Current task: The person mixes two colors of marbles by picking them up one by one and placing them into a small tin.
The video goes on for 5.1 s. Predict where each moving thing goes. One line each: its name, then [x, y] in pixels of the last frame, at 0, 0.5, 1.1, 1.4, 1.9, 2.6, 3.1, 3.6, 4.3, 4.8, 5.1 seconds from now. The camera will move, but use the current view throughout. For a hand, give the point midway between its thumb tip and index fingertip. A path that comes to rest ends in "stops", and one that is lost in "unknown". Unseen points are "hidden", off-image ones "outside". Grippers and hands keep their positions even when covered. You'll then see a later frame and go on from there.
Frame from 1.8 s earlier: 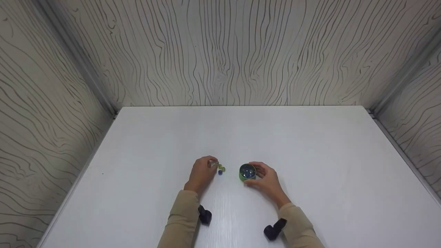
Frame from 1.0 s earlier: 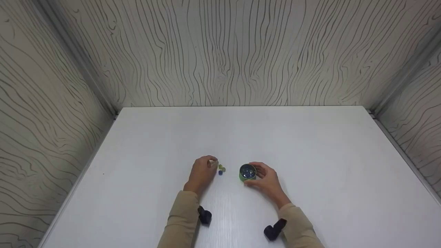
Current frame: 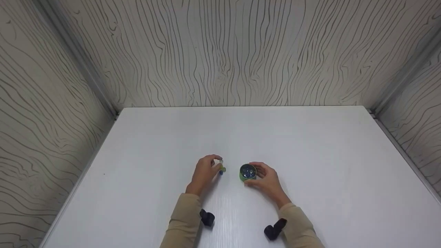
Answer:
green glass marble: [221, 162] [224, 163] [229, 166] [230, 166] [232, 166] [237, 168] [240, 170] [242, 170] hidden hidden hidden
left hand: [227, 168] [230, 169] [235, 171] [236, 172] [239, 173] [243, 174] [246, 176] stops

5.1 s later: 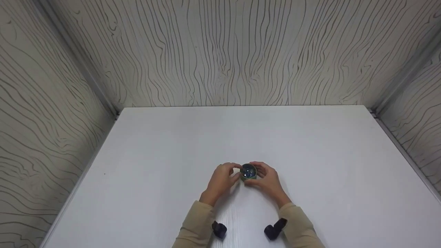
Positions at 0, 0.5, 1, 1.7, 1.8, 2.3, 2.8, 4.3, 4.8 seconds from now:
left hand: [246, 177] [244, 176] [238, 177] [232, 178] [231, 178] [228, 176] stops

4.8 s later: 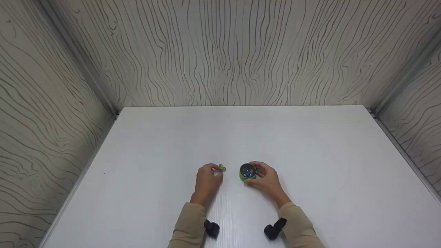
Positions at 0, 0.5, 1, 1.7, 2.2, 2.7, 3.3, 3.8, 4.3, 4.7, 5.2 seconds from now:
blue glass marble: [220, 171] [221, 170] [222, 170] [225, 169] [228, 169] [231, 169] [235, 169] [237, 169] [241, 169] stops
left hand: [226, 178] [227, 177] [228, 176] [230, 176] [233, 176] [236, 176] [241, 177] [244, 176] [247, 175] stops

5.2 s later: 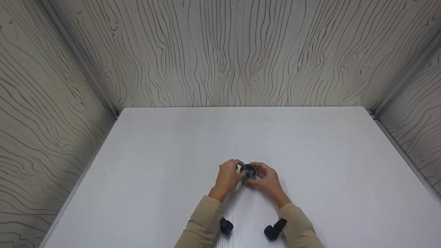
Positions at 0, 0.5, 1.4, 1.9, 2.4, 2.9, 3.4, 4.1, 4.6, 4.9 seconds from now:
left hand: [250, 175] [252, 174] [250, 175] [247, 174] [244, 175] [240, 174] [237, 174] [233, 175] [230, 176] [229, 175]

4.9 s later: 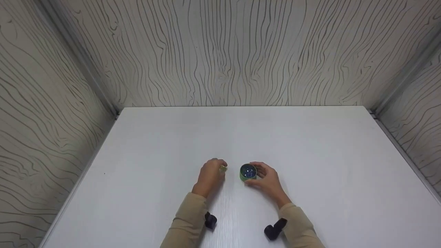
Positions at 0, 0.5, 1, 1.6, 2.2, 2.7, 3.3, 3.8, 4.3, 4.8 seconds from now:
green glass marble: [224, 169] [224, 169] [224, 169] [223, 165] [223, 165] [223, 165] [225, 165] [229, 165] [232, 166] [235, 166]
left hand: [229, 175] [230, 174] [232, 173] [229, 170] [228, 171] [229, 170] [231, 170] [235, 171] [238, 172] [242, 171]

